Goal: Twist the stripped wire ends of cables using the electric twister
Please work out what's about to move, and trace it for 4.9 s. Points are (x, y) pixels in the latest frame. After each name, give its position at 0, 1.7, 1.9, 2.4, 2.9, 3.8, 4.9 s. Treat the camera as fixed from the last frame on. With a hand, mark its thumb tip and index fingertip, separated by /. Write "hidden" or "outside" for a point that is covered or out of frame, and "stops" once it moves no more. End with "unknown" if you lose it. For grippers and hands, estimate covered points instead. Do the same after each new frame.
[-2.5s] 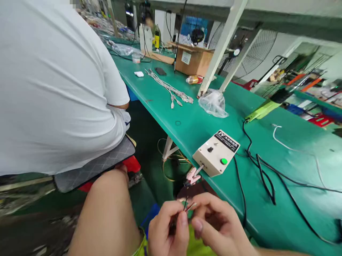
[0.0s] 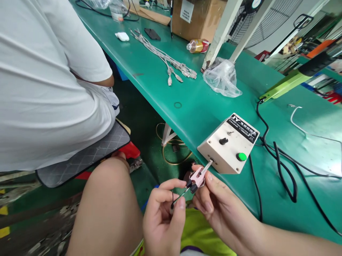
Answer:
cable with stripped coloured wire ends: (176, 201) (178, 199) (176, 199) (185, 232) (193, 242) (180, 208) (178, 202)
left hand: (178, 194)/(173, 205) (176, 201)/(175, 205) (174, 200)/(173, 203) (180, 231)/(180, 234) (192, 237)/(189, 239) (178, 204)/(179, 210) (178, 199)/(179, 206)
right hand: (206, 169)/(190, 168) (252, 160)/(246, 162) (249, 158)/(244, 158) (194, 231)/(193, 226) (198, 225)/(196, 226) (207, 170)/(188, 168) (211, 179)/(198, 196)

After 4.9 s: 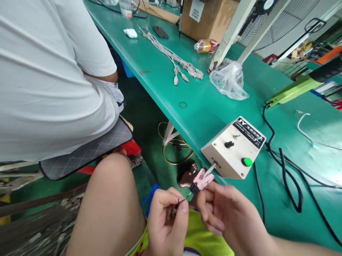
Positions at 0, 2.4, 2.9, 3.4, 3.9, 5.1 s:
cable with stripped coloured wire ends: (179, 204) (196, 234) (200, 236) (180, 219) (177, 207) (178, 205)
right hand: (214, 183)/(200, 200) (196, 229)/(200, 224) (196, 219)/(198, 226) (206, 175)/(195, 206) (209, 173)/(192, 173) unknown

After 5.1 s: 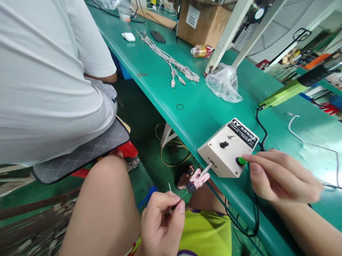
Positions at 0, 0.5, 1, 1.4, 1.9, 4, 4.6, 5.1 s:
cable with stripped coloured wire ends: (176, 204) (173, 207) (171, 214) (173, 210) (173, 206) (165, 223) (168, 231) (162, 242)
left hand: (178, 204)/(177, 205) (173, 205)/(175, 208) (173, 210)/(173, 211) (174, 208)/(173, 209) (176, 203)/(177, 206) (169, 215)/(167, 218) (164, 226)/(170, 229) (161, 238)/(173, 244)

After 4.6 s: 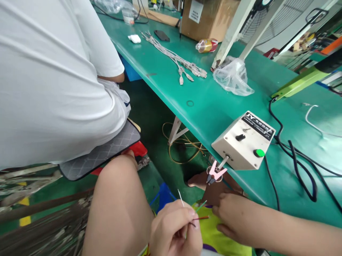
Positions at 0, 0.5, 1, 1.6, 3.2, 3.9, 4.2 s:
cable with stripped coloured wire ends: (191, 219) (187, 228) (184, 217) (206, 224) (220, 233) (219, 246) (214, 237)
left hand: (186, 215)/(194, 216) (186, 225)/(198, 230) (183, 219)/(195, 220) (202, 216)/(211, 230) unknown

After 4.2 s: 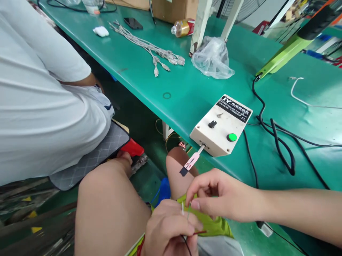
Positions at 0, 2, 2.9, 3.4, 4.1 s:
cable with stripped coloured wire ends: (187, 228) (165, 201) (166, 193) (169, 190) (169, 189)
left hand: (193, 234)/(192, 233) (167, 192)/(166, 197) (165, 187)/(170, 188) (172, 185)/(173, 189) (169, 183)/(175, 186)
right hand: (187, 213)/(188, 211) (182, 182)/(189, 189) (194, 155)/(180, 162) (195, 157)/(182, 161) (196, 159)/(182, 163)

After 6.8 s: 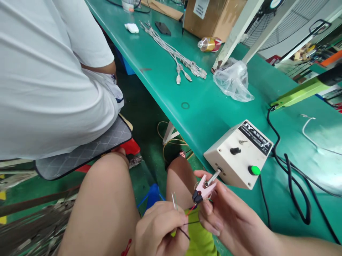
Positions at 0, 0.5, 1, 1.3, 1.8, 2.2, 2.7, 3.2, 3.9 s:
cable with stripped coloured wire ends: (181, 223) (182, 217) (183, 215) (185, 215) (183, 220) (190, 234) (191, 233) (175, 213) (180, 207)
left hand: (177, 215)/(184, 222) (175, 213)/(185, 222) (175, 211)/(187, 219) (176, 209)/(188, 215) (174, 215)/(184, 218) (178, 225)/(191, 245) (190, 236)/(197, 255) (173, 210)/(180, 212) (177, 204)/(186, 207)
right hand: (216, 180)/(195, 175) (213, 178)/(197, 180) (214, 178)/(195, 174) (212, 227)/(191, 208) (201, 228)/(195, 224) (197, 224)/(194, 221) (198, 223)/(197, 222) (212, 177)/(193, 177) (213, 179)/(192, 176)

